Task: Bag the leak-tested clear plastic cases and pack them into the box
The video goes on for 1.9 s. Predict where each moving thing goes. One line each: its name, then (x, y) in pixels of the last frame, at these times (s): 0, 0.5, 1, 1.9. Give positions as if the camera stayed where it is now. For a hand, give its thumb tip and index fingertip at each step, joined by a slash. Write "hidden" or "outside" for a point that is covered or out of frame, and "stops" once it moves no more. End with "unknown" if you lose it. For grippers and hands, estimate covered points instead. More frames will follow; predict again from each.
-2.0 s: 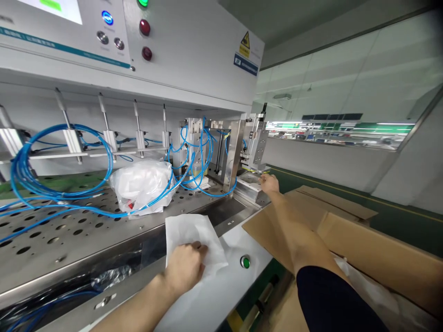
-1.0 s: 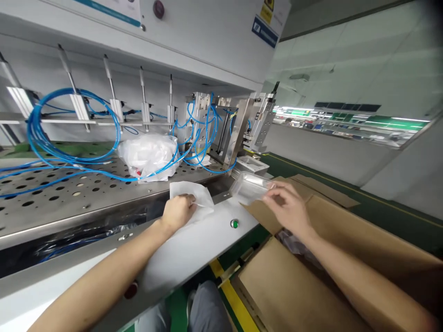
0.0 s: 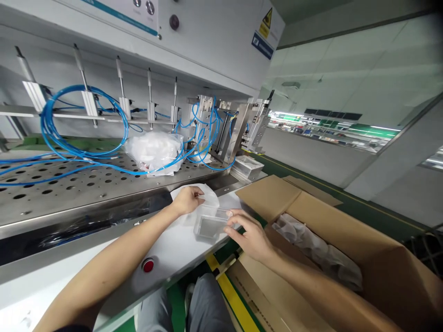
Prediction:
clear plastic case: (212, 224) (224, 209) (221, 200) (221, 200)
white protective bag: (197, 201) (196, 198) (202, 197) (207, 191)
left hand: (202, 201)/(204, 197) (209, 202)/(206, 203) (203, 195)/(202, 196) (212, 196)/(208, 194)
right hand: (228, 226)/(228, 227) (232, 214)/(233, 213) (226, 205)/(227, 205) (221, 207)/(223, 205)

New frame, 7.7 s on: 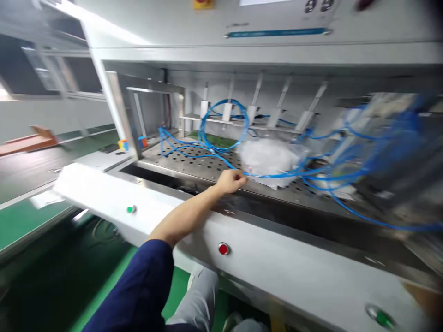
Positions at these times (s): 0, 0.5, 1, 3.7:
left hand: (245, 179)/(242, 184) (255, 198)/(248, 200) (255, 201)/(250, 204) (257, 212)/(256, 214)

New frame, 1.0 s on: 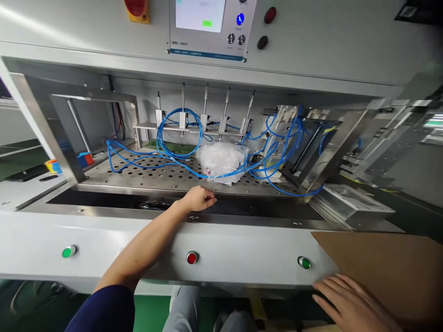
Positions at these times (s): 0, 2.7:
left hand: (215, 200)/(212, 203) (218, 209)/(218, 211)
right hand: (317, 292)/(315, 293) (367, 197)/(383, 198)

